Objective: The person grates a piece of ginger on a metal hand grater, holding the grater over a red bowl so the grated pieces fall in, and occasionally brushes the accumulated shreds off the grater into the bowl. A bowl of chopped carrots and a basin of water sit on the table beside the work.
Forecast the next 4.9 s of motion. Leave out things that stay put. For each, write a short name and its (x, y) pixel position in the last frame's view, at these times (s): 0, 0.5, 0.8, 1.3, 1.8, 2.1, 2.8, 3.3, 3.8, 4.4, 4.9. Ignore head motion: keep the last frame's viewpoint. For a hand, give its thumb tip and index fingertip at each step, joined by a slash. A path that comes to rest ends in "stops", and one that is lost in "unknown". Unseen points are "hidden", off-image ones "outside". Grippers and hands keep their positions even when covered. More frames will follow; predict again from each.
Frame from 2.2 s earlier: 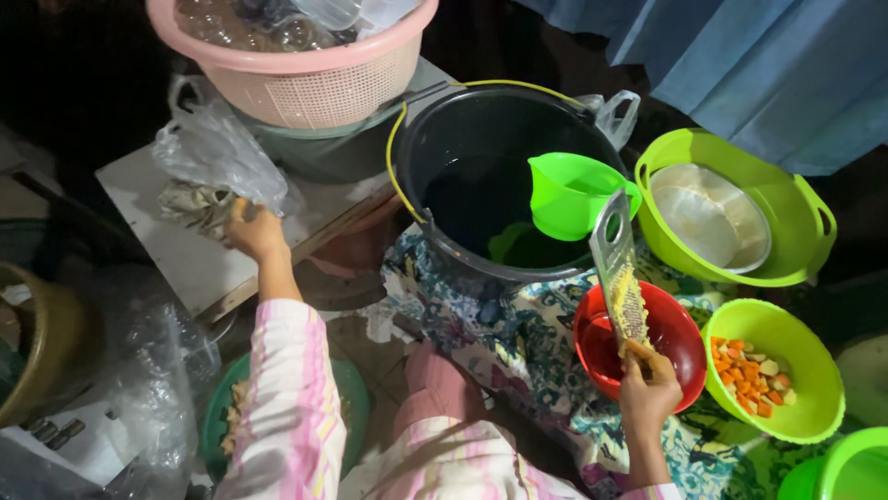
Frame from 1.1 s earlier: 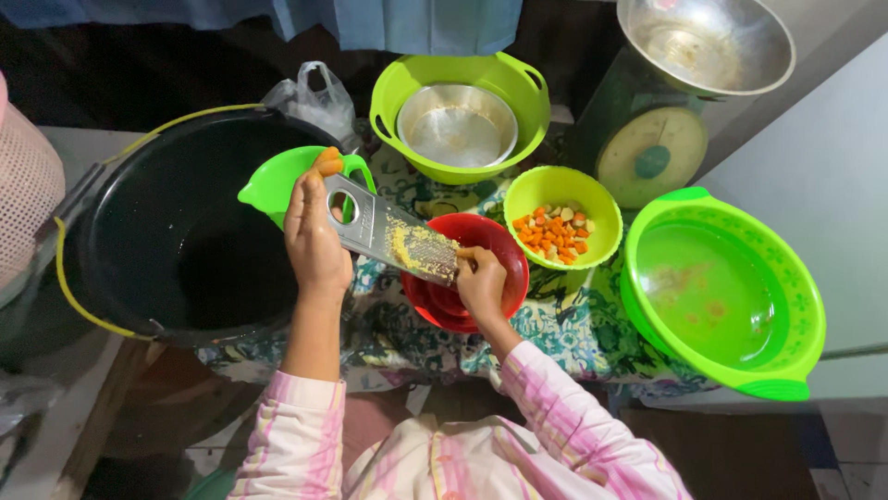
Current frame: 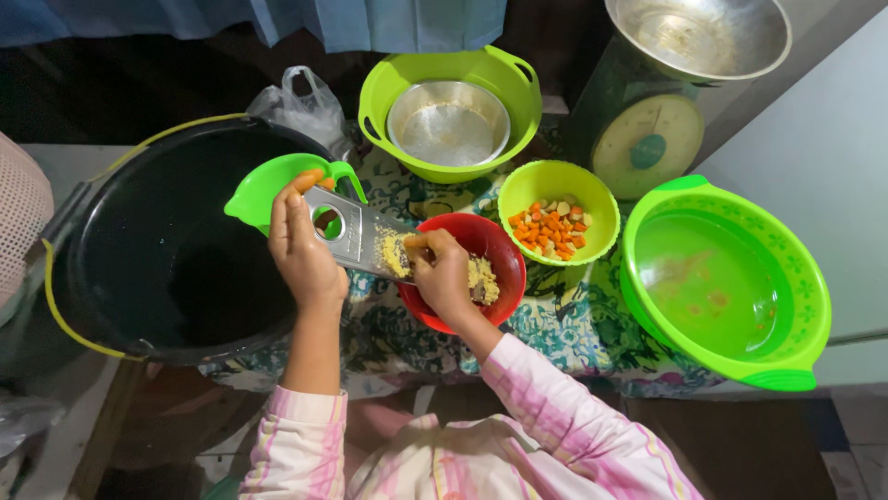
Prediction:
small yellowish ginger piece: (413, 243) (413, 244) (445, 246) (429, 245) (459, 251) (459, 257) (455, 263) (457, 258) (456, 256) (452, 253) (413, 249)
right hand: (422, 254)/(420, 248) (422, 255)/(419, 249) (441, 249)/(439, 246) (431, 252)/(429, 248) (459, 255)/(458, 251) (458, 265)/(458, 254) (457, 269)/(453, 261) (453, 259)/(452, 255) (449, 255)/(449, 251) (449, 260)/(448, 252) (421, 260)/(420, 255)

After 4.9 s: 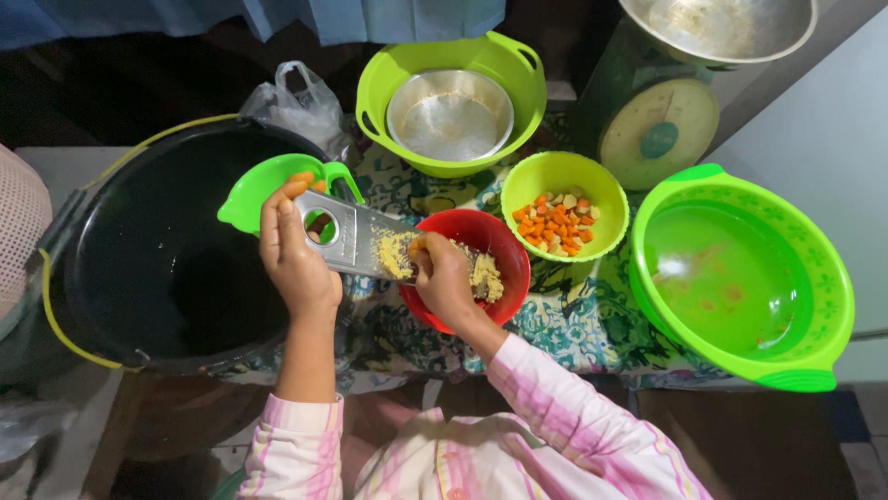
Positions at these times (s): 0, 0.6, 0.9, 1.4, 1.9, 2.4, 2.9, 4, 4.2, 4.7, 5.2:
flat metal hand grater: (377, 244) (376, 244) (375, 245) (376, 245) (382, 240) (380, 243) (373, 243) (388, 244) (387, 243) stops
small yellowish ginger piece: (416, 246) (454, 247) (429, 246) (459, 251) (371, 229) (439, 236) (498, 246) (481, 241) (460, 263) (464, 248) (442, 238)
handful of orange-brown root pieces: (308, 182) (309, 179) (306, 180) (305, 179) (325, 181) (327, 181) (317, 183) (332, 184) (338, 186) (351, 184) (352, 184)
left hand: (285, 203)/(300, 183) (283, 199)/(298, 179) (281, 201)/(296, 181) (279, 201)/(297, 183) (289, 205)/(303, 171) (294, 205)/(298, 170) (282, 205)/(286, 173) (314, 200)/(308, 171) (319, 199)/(315, 171) (337, 193)/(335, 171) (338, 196)/(335, 173)
right hand: (425, 256)/(424, 251) (447, 244)/(446, 241) (433, 251)/(433, 248) (452, 252)/(451, 249) (385, 262)/(371, 243) (447, 259)/(439, 235) (498, 254)/(495, 247) (474, 246)/(475, 236) (456, 263)/(453, 252) (458, 249)/(459, 242) (442, 243)/(441, 234)

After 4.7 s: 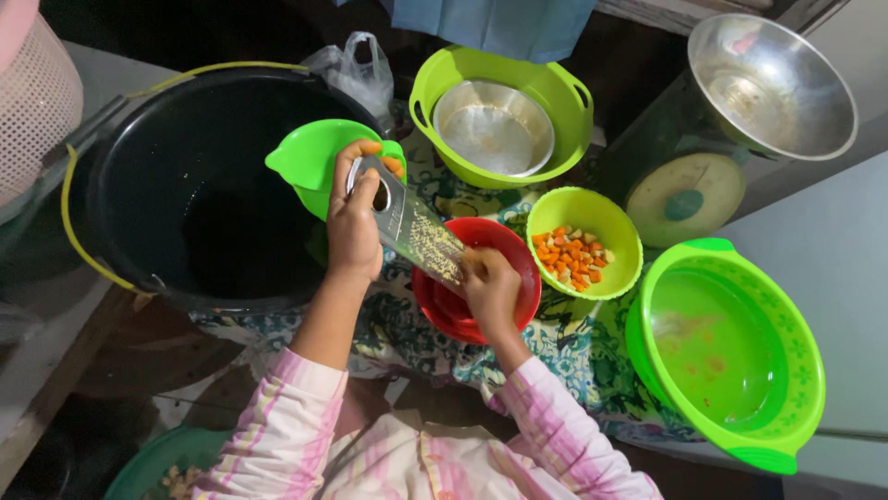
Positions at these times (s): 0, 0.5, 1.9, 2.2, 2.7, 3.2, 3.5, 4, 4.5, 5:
flat metal hand grater: (415, 229) (411, 228) (413, 228) (415, 229) (415, 228) (413, 228) (404, 228) (398, 225) (388, 225) (390, 226)
small yellowish ginger piece: (470, 258) (453, 243) (457, 248) (477, 261) (480, 269) (468, 268) (436, 255) (414, 243) (398, 235) (409, 238)
handful of orange-brown root pieces: (388, 165) (388, 166) (390, 166) (391, 165) (390, 165) (387, 165) (384, 166) (377, 167) (365, 165) (362, 163)
left hand: (373, 170)/(376, 149) (372, 174)/(375, 151) (376, 174)/(379, 150) (378, 172)/(381, 151) (376, 173)/(379, 150) (371, 172)/(374, 151) (366, 172)/(369, 148) (356, 173)/(359, 149) (340, 174)/(340, 145) (336, 174)/(336, 144)
right hand: (465, 257)/(468, 250) (452, 247)/(454, 238) (455, 252)/(456, 247) (468, 257)/(466, 251) (474, 266)/(472, 260) (461, 268)/(462, 264) (443, 264)/(441, 259) (429, 262)/(420, 249) (411, 261)/(405, 243) (417, 259)/(414, 242)

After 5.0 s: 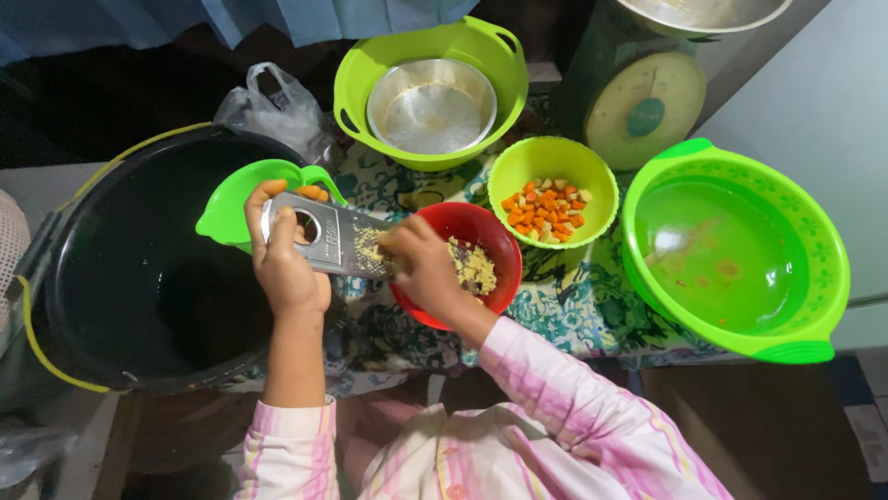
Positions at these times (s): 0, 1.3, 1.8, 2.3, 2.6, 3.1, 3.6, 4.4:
small yellowish ginger piece: (387, 244) (386, 239) (383, 245) (381, 244) (442, 246) (428, 237) (463, 259) (391, 239)
right hand: (402, 261)/(392, 247) (403, 253)/(395, 246) (401, 264)/(390, 252) (401, 258)/(392, 251) (439, 246)/(434, 242) (425, 239)/(423, 232) (453, 261)/(453, 256) (404, 254)/(397, 246)

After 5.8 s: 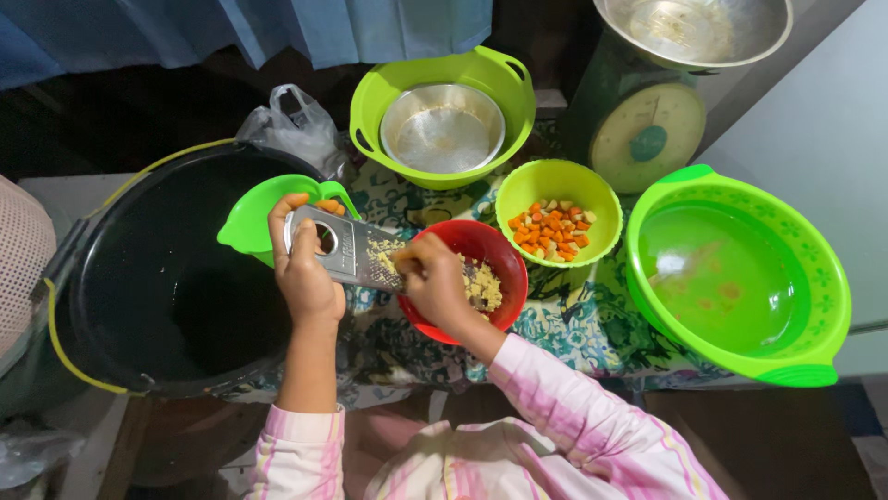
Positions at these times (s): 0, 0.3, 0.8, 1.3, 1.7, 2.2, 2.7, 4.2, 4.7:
small yellowish ginger piece: (402, 257) (456, 261) (453, 258) (440, 254) (451, 258) (445, 253) (444, 255) (442, 257) (438, 260)
right hand: (416, 273)/(407, 265) (451, 258)/(447, 252) (449, 259)/(445, 254) (439, 259)/(435, 253) (448, 257)/(444, 251) (440, 256)/(438, 251) (441, 259)/(440, 254) (447, 267)/(440, 256) (438, 265)/(434, 259)

